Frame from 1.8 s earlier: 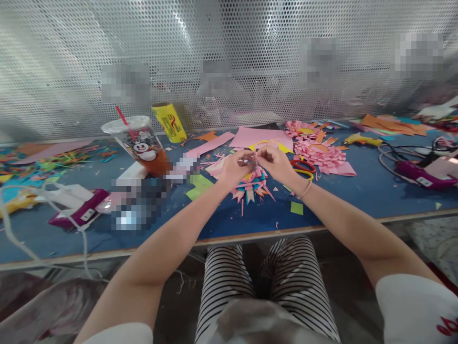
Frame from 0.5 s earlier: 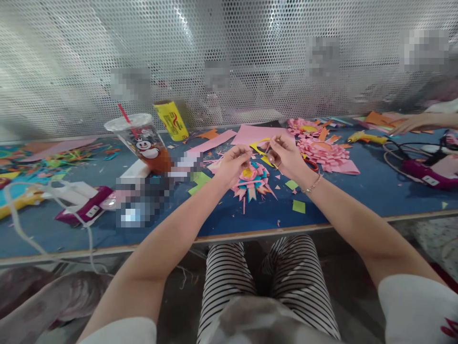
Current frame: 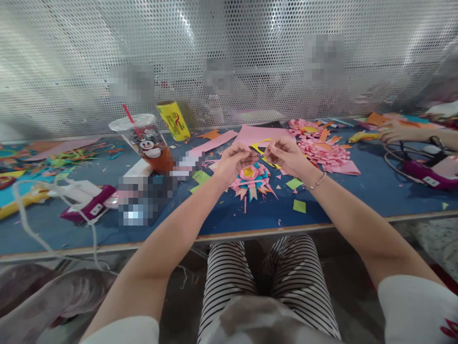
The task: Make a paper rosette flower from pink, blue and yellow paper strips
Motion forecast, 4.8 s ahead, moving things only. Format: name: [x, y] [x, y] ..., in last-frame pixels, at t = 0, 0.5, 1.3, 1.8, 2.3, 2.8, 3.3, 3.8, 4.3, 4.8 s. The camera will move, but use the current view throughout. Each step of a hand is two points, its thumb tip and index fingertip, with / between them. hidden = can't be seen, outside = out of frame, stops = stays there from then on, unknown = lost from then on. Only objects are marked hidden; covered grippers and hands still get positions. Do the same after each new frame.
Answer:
thin pink paper strip: [260, 151] [256, 152] [261, 163] [257, 158] [266, 153] [266, 152] [266, 153] [264, 155] [257, 157] [258, 159]
left hand: [251, 154]/[248, 153] [258, 159]/[249, 155] [263, 173]/[262, 166] [254, 164]/[253, 163] [243, 184]/[246, 181] [245, 190]/[247, 184] [247, 190]/[245, 194] [224, 166]/[222, 166] [254, 166]/[255, 162] [253, 163]/[257, 164]
right hand: [271, 149]/[272, 150] [266, 156]/[261, 154] [266, 162]/[254, 157] [262, 160]/[261, 164] [269, 153]/[272, 161] [270, 152]/[270, 160] [270, 153]/[269, 162] [267, 154]/[266, 158] [262, 161]/[261, 164] [262, 156]/[263, 164]

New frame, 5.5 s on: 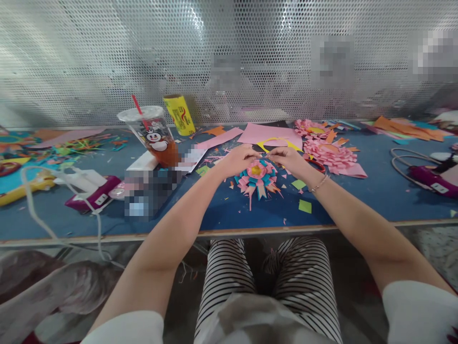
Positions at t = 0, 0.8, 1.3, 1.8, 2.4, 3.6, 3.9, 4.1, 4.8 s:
left hand: [254, 158]/[260, 160] [256, 163]/[258, 164] [257, 163]/[259, 162] [255, 162]/[255, 162] [258, 162]/[260, 161] [261, 160]/[260, 159] [264, 163]/[262, 162] stops
right hand: [267, 158]/[267, 159] [267, 171]/[261, 159] [266, 164]/[265, 158] [267, 163]/[271, 159] [267, 162]/[267, 156] [263, 165]/[267, 164] [263, 164]/[266, 163] [263, 164]/[266, 162] [264, 161]/[266, 158]

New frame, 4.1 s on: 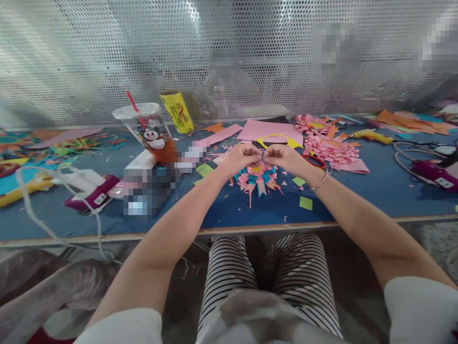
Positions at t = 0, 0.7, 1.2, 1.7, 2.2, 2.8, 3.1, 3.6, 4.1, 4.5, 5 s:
left hand: [262, 159]/[261, 157] [264, 161]/[261, 157] [269, 163]/[264, 155] [264, 150]/[261, 153] [259, 145]/[256, 148] [261, 145]/[256, 148] [265, 154]/[258, 156] [261, 151]/[260, 153] stops
right hand: [263, 161]/[266, 159] [264, 158]/[266, 155] [263, 156]/[266, 155] [263, 156]/[267, 154] [265, 154]/[266, 154] [268, 152]/[269, 151] [268, 152]/[269, 151] [268, 151]/[270, 152] [267, 152]/[269, 152] [267, 153]/[267, 151] [269, 150]/[269, 149]

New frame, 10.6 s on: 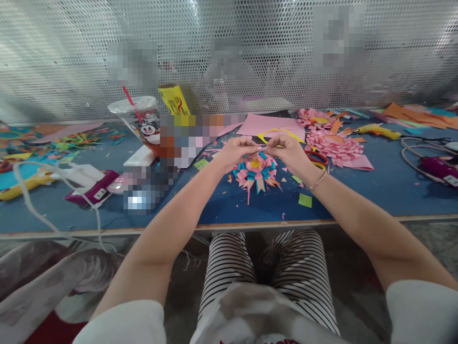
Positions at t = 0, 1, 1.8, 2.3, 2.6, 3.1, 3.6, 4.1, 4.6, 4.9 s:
thin pink paper strip: [262, 146] [260, 146] [252, 169] [250, 179] [251, 179] [250, 175] [249, 173] [249, 165] stops
left hand: [258, 152]/[257, 149] [256, 147]/[254, 146] [244, 170]/[251, 166] [247, 182]/[245, 183] [248, 180]/[247, 182] [243, 177]/[246, 177] [239, 172]/[243, 174] [242, 164]/[240, 166] stops
right hand: [265, 152]/[269, 148] [264, 150]/[266, 148] [255, 174]/[256, 173] [260, 180]/[253, 182] [259, 179]/[254, 184] [261, 173]/[254, 176] [259, 170]/[254, 174] [260, 168]/[257, 169] [255, 171]/[254, 170] [256, 167]/[255, 165]

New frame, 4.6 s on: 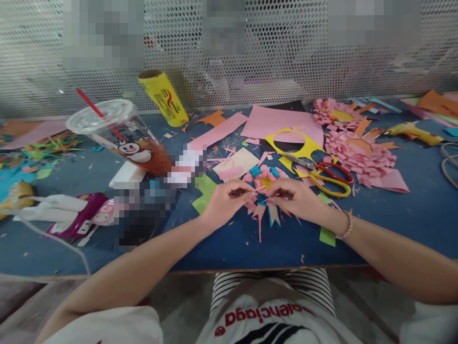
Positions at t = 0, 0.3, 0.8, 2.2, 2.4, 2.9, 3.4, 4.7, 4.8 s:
left hand: [254, 195]/[255, 194] [254, 192]/[252, 191] [260, 196]/[256, 198] [260, 192]/[259, 192] [261, 194]/[260, 194] [262, 195]/[258, 192] [260, 186]/[269, 200] [267, 205]/[264, 196] [268, 204]/[264, 197]
right hand: [270, 200]/[268, 198] [272, 199]/[271, 196] [265, 202]/[264, 201] [264, 203]/[264, 194] [265, 201]/[267, 195] [265, 193]/[269, 192] [277, 193]/[277, 193] [264, 198]/[269, 191] [265, 198]/[270, 193]

